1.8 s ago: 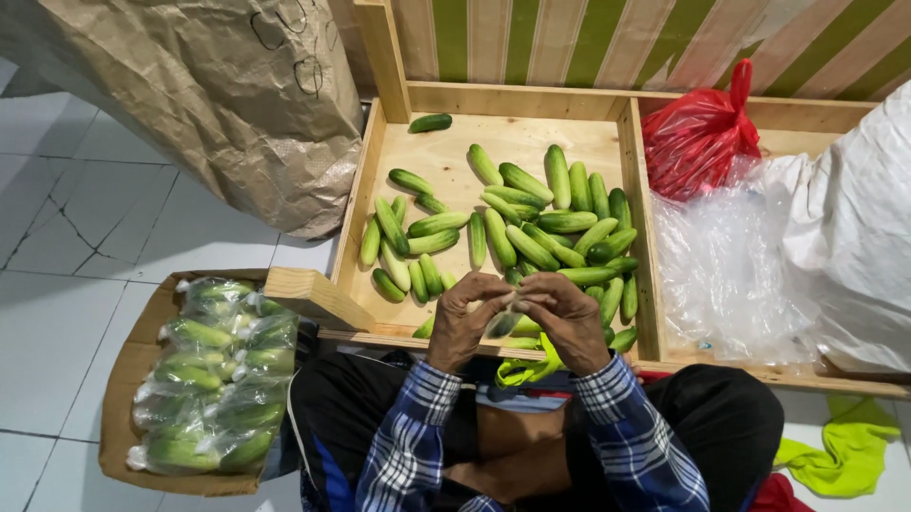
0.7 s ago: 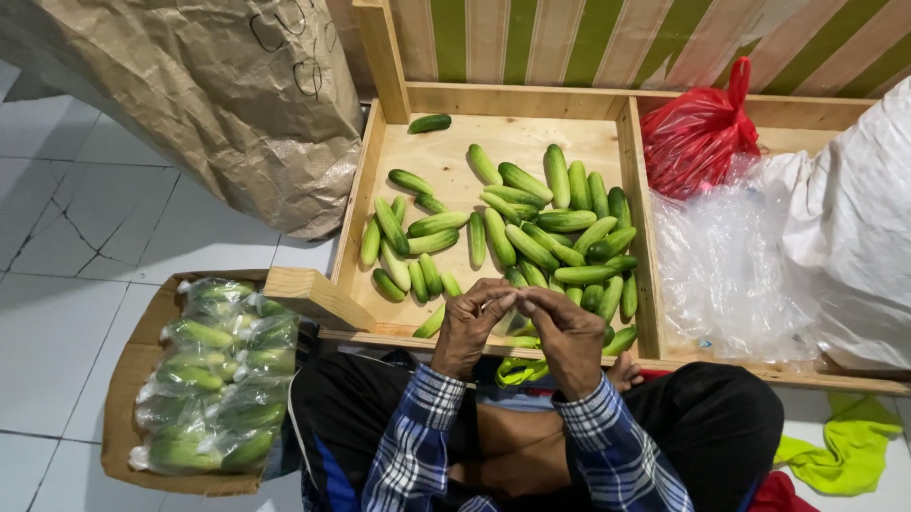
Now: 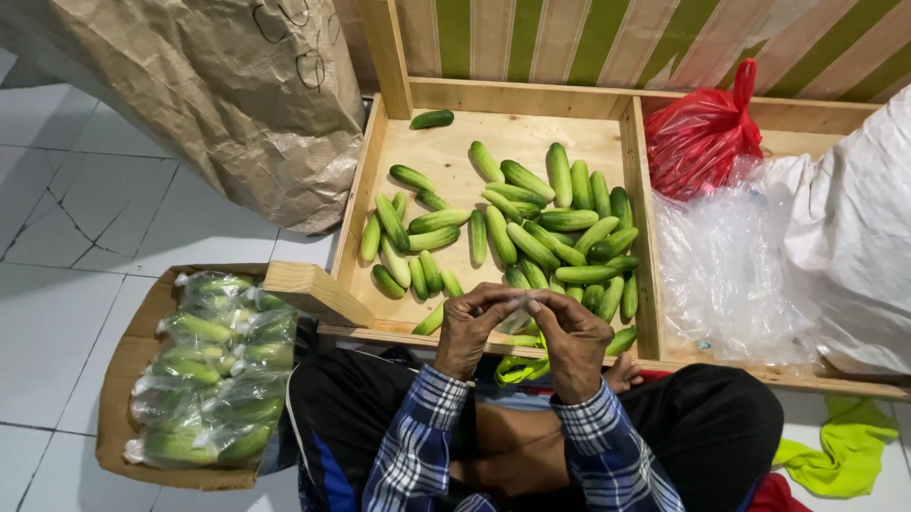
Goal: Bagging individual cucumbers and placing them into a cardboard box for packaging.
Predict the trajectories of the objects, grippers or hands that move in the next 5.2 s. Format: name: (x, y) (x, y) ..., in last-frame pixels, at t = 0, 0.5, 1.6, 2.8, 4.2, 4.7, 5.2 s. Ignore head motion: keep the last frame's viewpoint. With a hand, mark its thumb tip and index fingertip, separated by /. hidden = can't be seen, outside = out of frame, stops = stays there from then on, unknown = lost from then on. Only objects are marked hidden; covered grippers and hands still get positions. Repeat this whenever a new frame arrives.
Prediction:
cucumber in clear plastic bag: (512, 321) (510, 327) (498, 380) (518, 365) (521, 367) (497, 376) (493, 316)
left hand: (520, 301)/(519, 290) (528, 305)/(519, 298) (528, 317)/(542, 325) (515, 299)/(522, 307) (522, 310)/(523, 320) (531, 308)/(536, 314) (481, 297)/(515, 312)
right hand: (529, 301)/(534, 293) (525, 310)/(527, 299) (536, 305)/(533, 293) (530, 312)/(531, 292) (531, 313)/(527, 301) (535, 292)/(535, 284) (517, 283)/(513, 280)

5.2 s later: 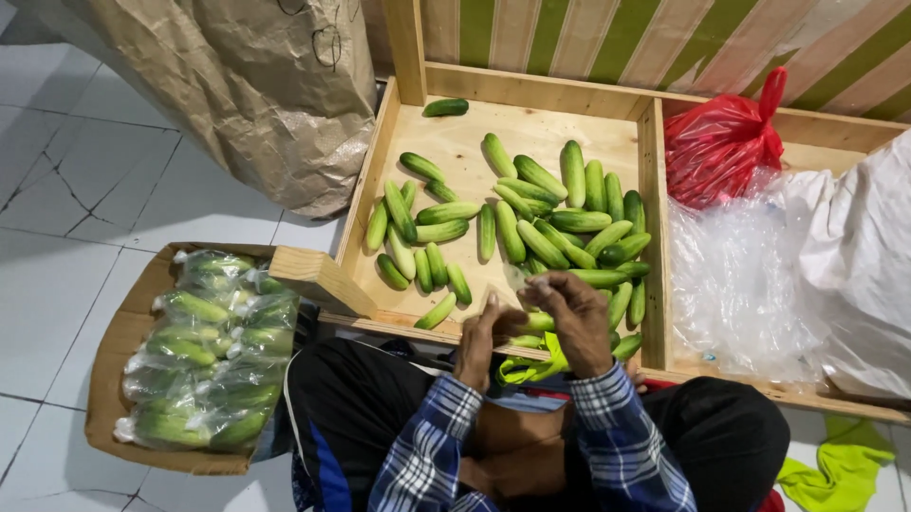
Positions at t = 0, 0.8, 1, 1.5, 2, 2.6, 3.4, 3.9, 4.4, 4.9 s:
cucumber in clear plastic bag: (507, 316) (481, 309) (488, 288) (491, 312) (498, 345) (488, 332) (487, 346) (486, 345) (487, 346) (495, 340)
left hand: (494, 295)/(527, 313) (494, 312)/(506, 313) (507, 326)/(505, 345) (501, 327)/(502, 327) (500, 329)/(492, 321) (483, 321)/(482, 321) (480, 329)/(480, 328) (478, 332)/(474, 329) (482, 337)/(481, 335) (483, 334)/(480, 334)
right hand: (536, 284)/(532, 280) (512, 362)/(507, 360) (518, 362)/(512, 361) (510, 357)/(508, 355) (494, 332)/(502, 319) (490, 312)/(491, 305) (487, 335)/(484, 326) (491, 338)/(491, 334) (486, 342)/(485, 336) (488, 349)/(487, 321)

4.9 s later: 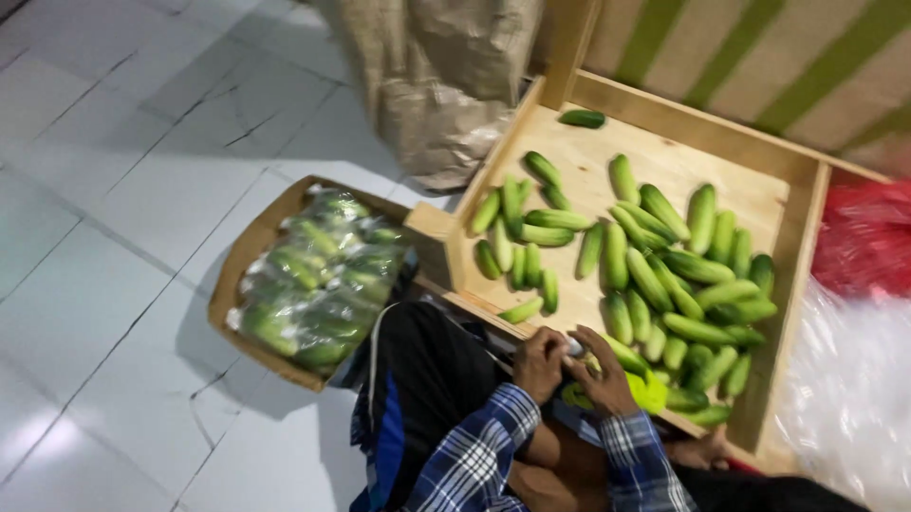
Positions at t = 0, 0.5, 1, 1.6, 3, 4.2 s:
cucumber in clear plastic bag: (575, 353) (518, 338) (344, 326) (344, 304) (360, 293) (342, 310)
left hand: (565, 343)/(562, 342) (491, 334)/(489, 334) (305, 328)/(306, 328) (328, 278)/(327, 282) (371, 296)/(354, 284) (501, 322)/(505, 313)
right hand: (565, 360)/(571, 332) (550, 354)/(551, 321) (381, 324)/(380, 307) (359, 319)/(367, 288) (379, 325)/(368, 300) (500, 358)/(504, 327)

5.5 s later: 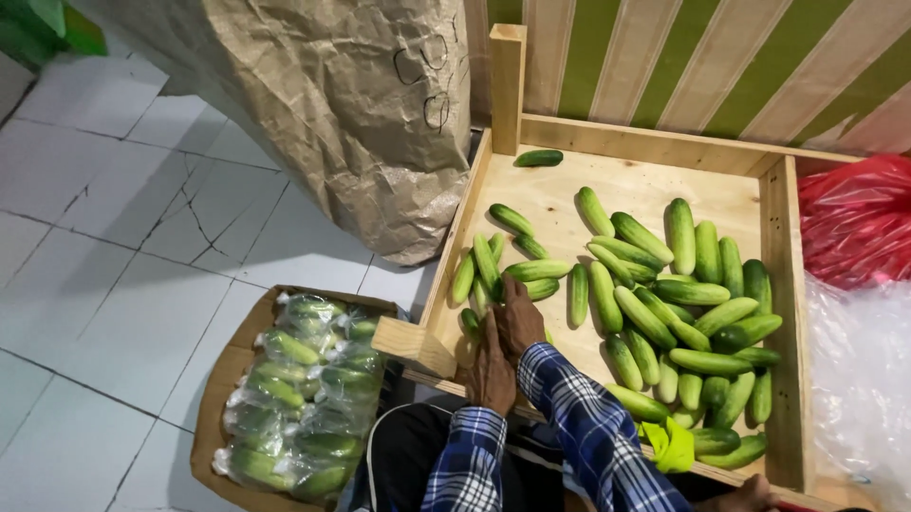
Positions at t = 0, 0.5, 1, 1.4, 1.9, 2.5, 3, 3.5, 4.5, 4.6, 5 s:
long green cucumber: (485, 265) (488, 273) (535, 346) (545, 346) (527, 336) (550, 379) (599, 450) (585, 459) (630, 504) (614, 496) (625, 504)
neon yellow-green cloth: (669, 444) (669, 444) (669, 444) (669, 444) (622, 432) (611, 476) outside outside outside outside (661, 491)
left hand: (501, 354)/(491, 309) (502, 360)/(495, 309) (535, 368)/(538, 326) (547, 370)/(531, 339) (541, 357)/(515, 333) (561, 390)/(537, 369) (609, 471)/(600, 444) (573, 450)/(569, 408) (619, 481)/(627, 447) (599, 475)/(609, 441) (617, 482)/(637, 460)
right hand: (491, 307)/(505, 272) (493, 310)/(492, 273) (556, 357)/(548, 334) (589, 418)/(604, 369) (650, 449)/(642, 423) outside/(665, 498) outside outside outside/(638, 510) outside outside/(682, 505)

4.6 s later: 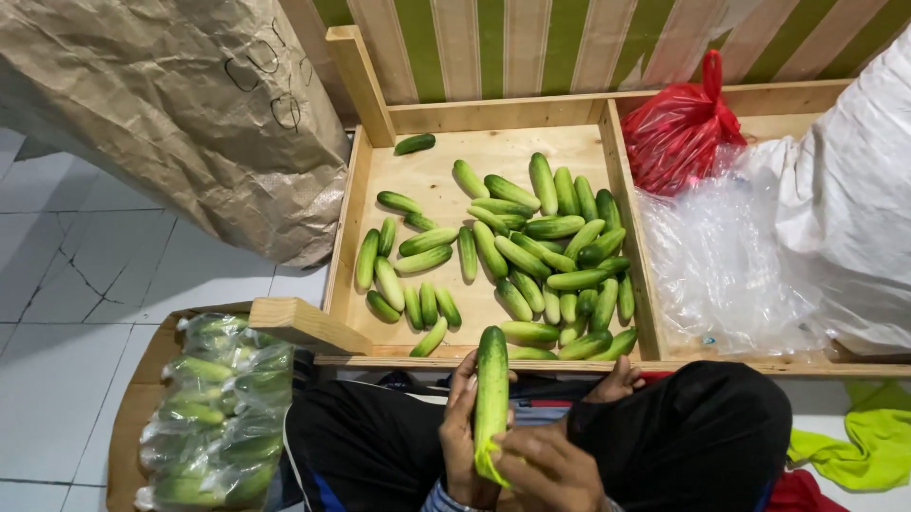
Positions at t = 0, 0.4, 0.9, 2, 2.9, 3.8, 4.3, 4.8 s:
long green cucumber: (491, 398) (499, 401) (504, 400) (519, 401) (479, 377) (600, 298) (673, 285) (664, 249)
neon yellow-green cloth: (492, 461) (521, 380) (523, 362) (542, 342) (510, 364) (522, 375) stops
small clear plastic bag: hidden hidden hidden hidden hidden hidden (718, 294) (702, 264)
left hand: (471, 382)/(480, 355) (486, 383)/(503, 362) (486, 380)/(500, 383) (507, 366)/(518, 370) (466, 350)/(481, 344) (599, 271)/(602, 275) (702, 263)/(684, 271) (689, 227)/(672, 229)
right hand: (502, 494)/(497, 459) (534, 399)/(519, 376) (533, 375)/(527, 350) (538, 351)/(553, 325) (518, 389)/(512, 355) (702, 271)/(704, 271) (738, 284)/(731, 287) (728, 250)/(717, 244)

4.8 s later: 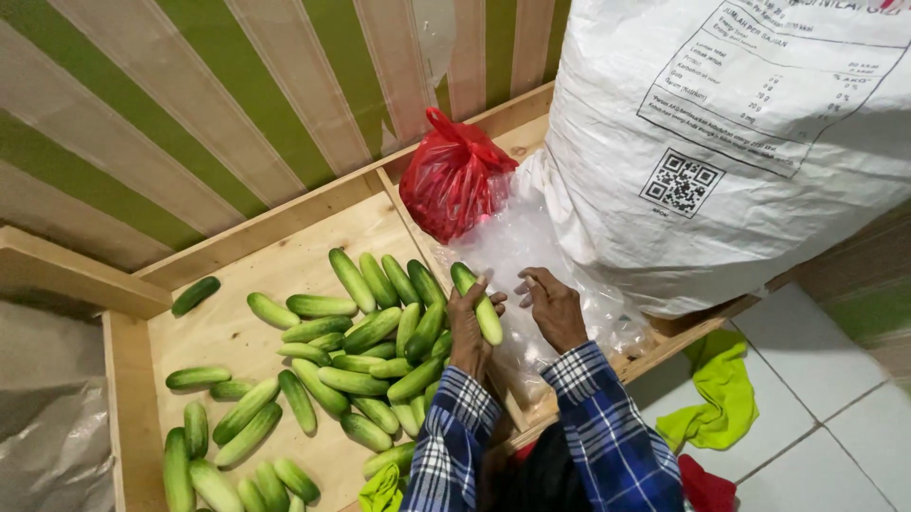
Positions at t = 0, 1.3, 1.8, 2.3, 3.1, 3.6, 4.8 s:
long green cucumber: (477, 303) outside outside outside outside outside outside
small clear plastic bag: (515, 302) (397, 486) outside outside outside outside outside
left hand: (486, 273)/(477, 277) (339, 498)/(319, 466) outside outside outside outside outside
right hand: (529, 280)/(519, 276) (395, 460)/(404, 449) outside outside outside outside outside

